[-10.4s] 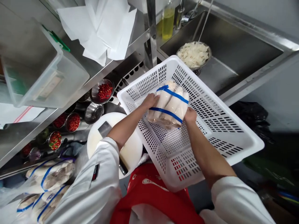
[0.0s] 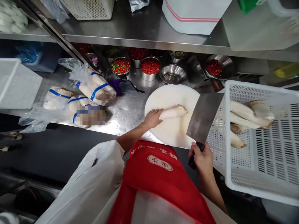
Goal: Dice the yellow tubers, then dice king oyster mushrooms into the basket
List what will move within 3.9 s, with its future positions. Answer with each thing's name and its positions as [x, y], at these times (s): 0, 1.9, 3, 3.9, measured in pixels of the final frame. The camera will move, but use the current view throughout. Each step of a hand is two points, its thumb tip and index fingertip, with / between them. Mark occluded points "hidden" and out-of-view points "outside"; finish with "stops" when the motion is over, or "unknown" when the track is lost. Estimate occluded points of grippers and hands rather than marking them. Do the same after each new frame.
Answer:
steel cleaver with black handle: [204, 119] hidden [169, 122] [161, 114]
king oyster mushroom: [170, 113] [178, 115] [163, 118] [164, 118]
left hand: [162, 121]/[165, 111] [163, 123]/[166, 118] [165, 125]/[163, 121] [167, 125]/[165, 121]

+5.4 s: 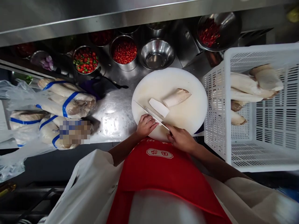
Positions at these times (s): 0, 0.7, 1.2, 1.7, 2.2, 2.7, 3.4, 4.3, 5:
steel cleaver with black handle: [151, 114] [164, 111] [185, 123] [178, 124] [172, 125] [175, 123] [161, 116] [155, 116] [151, 110]
king oyster mushroom: [154, 118] [158, 113] [159, 115] [153, 116] [157, 115] [157, 111] [152, 114] [153, 116] [153, 113]
left hand: [158, 124]/[155, 121] [156, 122]/[157, 114] [156, 121]/[160, 110] [157, 123]/[150, 111] [159, 124]/[155, 111] [153, 115]/[159, 108] [152, 125]/[151, 117] stops
right hand: [169, 133]/[163, 123] [184, 141]/[177, 126] [194, 155]/[187, 142] unknown

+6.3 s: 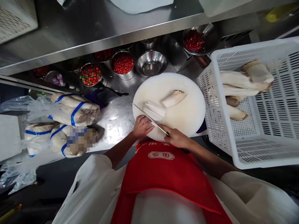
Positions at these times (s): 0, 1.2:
steel cleaver with black handle: [149, 116] [171, 117]
king oyster mushroom: [154, 112] [156, 118]
left hand: [153, 127]/[152, 121] [158, 128]/[149, 113]
right hand: [166, 137]/[158, 125] [187, 139]/[180, 129]

